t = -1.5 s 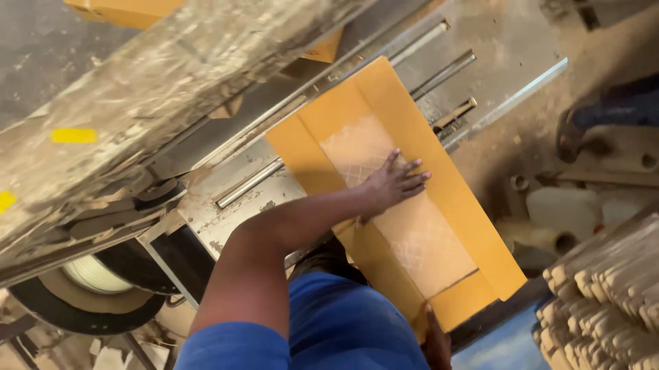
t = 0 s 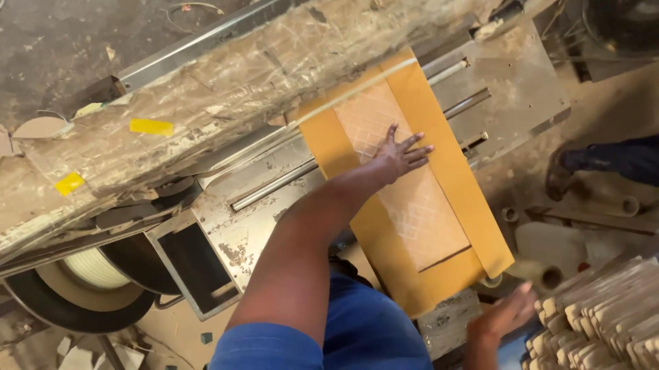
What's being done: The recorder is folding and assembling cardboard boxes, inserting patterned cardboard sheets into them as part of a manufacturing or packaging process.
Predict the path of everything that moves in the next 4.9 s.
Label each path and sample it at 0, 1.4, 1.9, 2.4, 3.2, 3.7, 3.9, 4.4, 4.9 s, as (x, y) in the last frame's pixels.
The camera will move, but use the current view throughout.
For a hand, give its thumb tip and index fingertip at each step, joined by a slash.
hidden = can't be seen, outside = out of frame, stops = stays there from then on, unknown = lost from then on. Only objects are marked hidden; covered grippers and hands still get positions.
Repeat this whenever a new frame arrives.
yellow cardboard box with patterned insert: (402, 185) (402, 180) (385, 171) hidden hidden hidden hidden hidden hidden
left hand: (389, 175)/(429, 159) (395, 177)/(425, 156) (366, 130)/(388, 114) (446, 248)/(472, 230) outside outside outside outside outside
right hand: (527, 281)/(543, 282) (470, 263)/(454, 250) (423, 231)/(411, 224) (414, 333)/(407, 320) outside outside outside outside outside

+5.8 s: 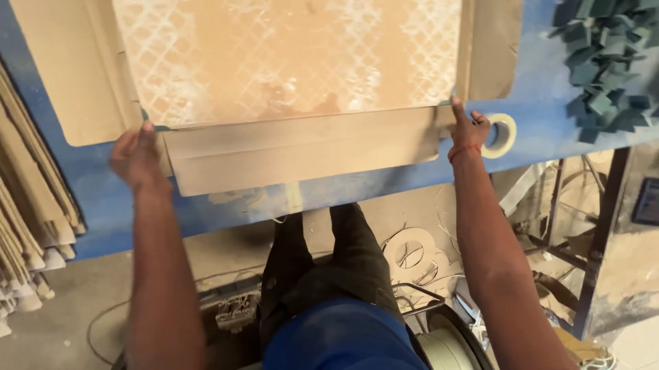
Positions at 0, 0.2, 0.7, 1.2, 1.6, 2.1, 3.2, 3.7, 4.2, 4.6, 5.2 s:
yellow fold-up cardboard box: (293, 57) (290, 56) (288, 45) (290, 52) (304, 41) (310, 32) (324, 160) (252, 345) (250, 336) outside outside
left hand: (147, 124)/(131, 127) (143, 125)/(109, 121) (152, 123)/(122, 122) (202, 117)/(167, 108) (237, 152)/(177, 111) (199, 101)/(120, 46) (216, 214)/(216, 218) outside outside outside outside
right hand: (462, 101)/(470, 109) (451, 100)/(466, 104) (442, 114)/(445, 87) (432, 125)/(426, 113) (431, 114)/(433, 104) (427, 92)/(458, 68) unknown

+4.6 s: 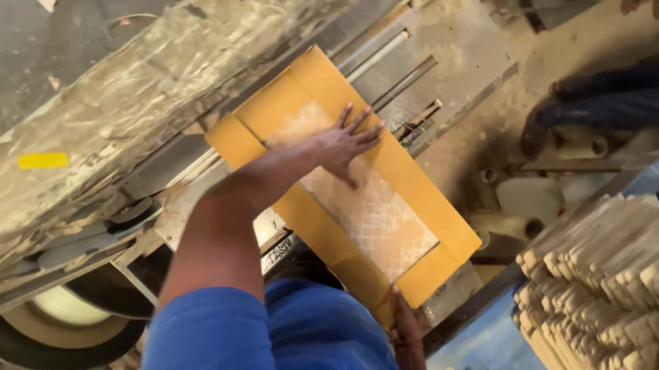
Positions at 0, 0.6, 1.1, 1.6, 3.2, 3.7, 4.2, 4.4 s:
yellow fold-up cardboard box: (345, 187) (342, 179) (343, 174) (345, 172) hidden hidden hidden hidden
left hand: (355, 185)/(381, 135) (303, 197)/(367, 148) (318, 178)/(367, 144) (325, 168)/(366, 145) unknown
right hand: (396, 289)/(397, 285) (423, 216)/(487, 197) (357, 88)/(379, 1) (424, 279)/(412, 263) (338, 233)/(353, 220) outside outside outside

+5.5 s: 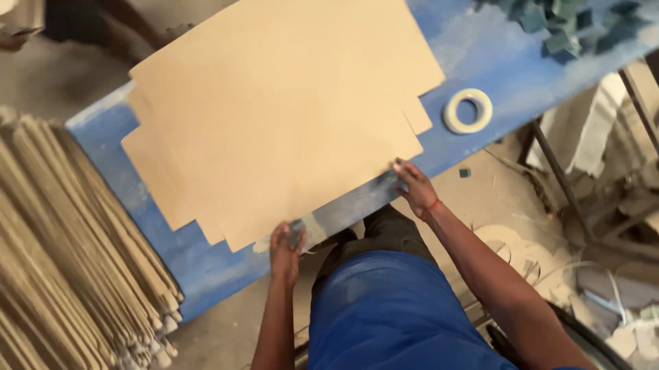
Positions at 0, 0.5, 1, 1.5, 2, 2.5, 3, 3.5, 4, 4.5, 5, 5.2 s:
tan lattice-patterned sheet: hidden (230, 110) (230, 110) (230, 110) (230, 110) (243, 81) (257, 94) (256, 98) (263, 101) (265, 97) (264, 95) (262, 90)
green plastic corner protector: (295, 232) (283, 225) (288, 251) (273, 228) (193, 220) (209, 212) (210, 208) (211, 204) (212, 206) stops
green plastic corner protector: (396, 175) (396, 155) (388, 230) (380, 204) (408, 91) (405, 81) (405, 77) (406, 72) (411, 72) (412, 71) (405, 77) (405, 79)
left hand: (290, 228)/(292, 224) (272, 226)/(271, 221) (282, 253)/(286, 242) (268, 231)/(271, 224) (191, 226)/(191, 222) (210, 215)/(206, 211) (206, 200)/(211, 191) (210, 205)/(212, 202) (217, 206)/(218, 204) (214, 210)/(213, 214) (215, 208)/(206, 217) (214, 209)/(212, 213)
right hand: (393, 170)/(391, 162) (397, 146)/(401, 143) (387, 230)/(384, 224) (387, 205)/(382, 199) (413, 90)/(412, 91) (412, 81)/(404, 75) (414, 63)/(397, 66) (410, 72)/(396, 85) (414, 69)/(408, 73) (414, 69)/(439, 67) (407, 71)/(414, 68) (405, 71)/(411, 66)

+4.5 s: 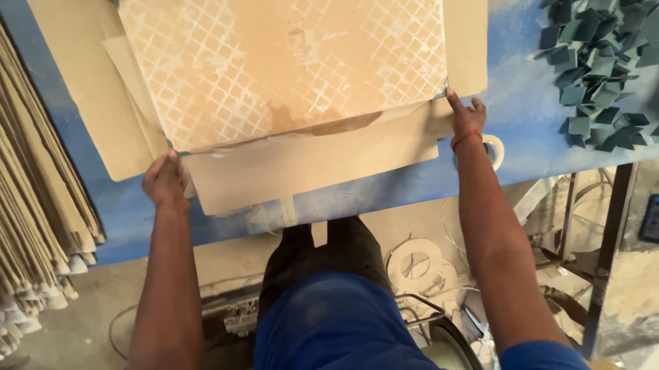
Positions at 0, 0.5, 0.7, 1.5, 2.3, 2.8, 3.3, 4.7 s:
yellow fold-up cardboard box: (288, 77) (291, 70) (294, 68) (304, 52) (287, 48) (284, 41) (277, 42) (263, 50)
tan lattice-patterned sheet: (293, 57) (293, 53) (292, 45) (292, 45) (292, 45) (292, 45) (283, 40) (273, 49)
left hand: (173, 156)/(167, 158) (173, 155)/(156, 158) (173, 156)/(167, 158) (224, 139)/(185, 138) (204, 149)/(192, 133) (205, 142)/(184, 118) (315, 143)/(298, 109) (325, 133)/(303, 95)
right hand: (450, 93)/(469, 99) (446, 94)/(452, 94) (445, 94)/(451, 91) (438, 124)/(427, 108) (428, 103)/(433, 92) (425, 83)/(441, 72) (420, 79)/(435, 65) (422, 66)/(456, 30)

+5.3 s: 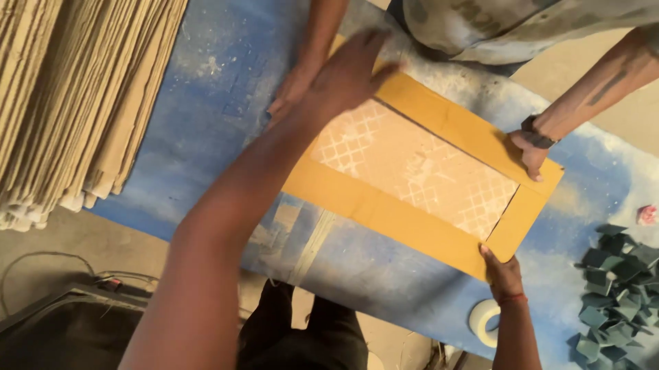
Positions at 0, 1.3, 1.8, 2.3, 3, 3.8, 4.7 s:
yellow fold-up cardboard box: (412, 164) (334, 306) outside outside outside outside outside
tan lattice-patterned sheet: (412, 164) (326, 318) outside outside outside outside outside
left hand: (392, 66)/(380, 31) (218, 280)/(210, 272) outside outside outside outside outside

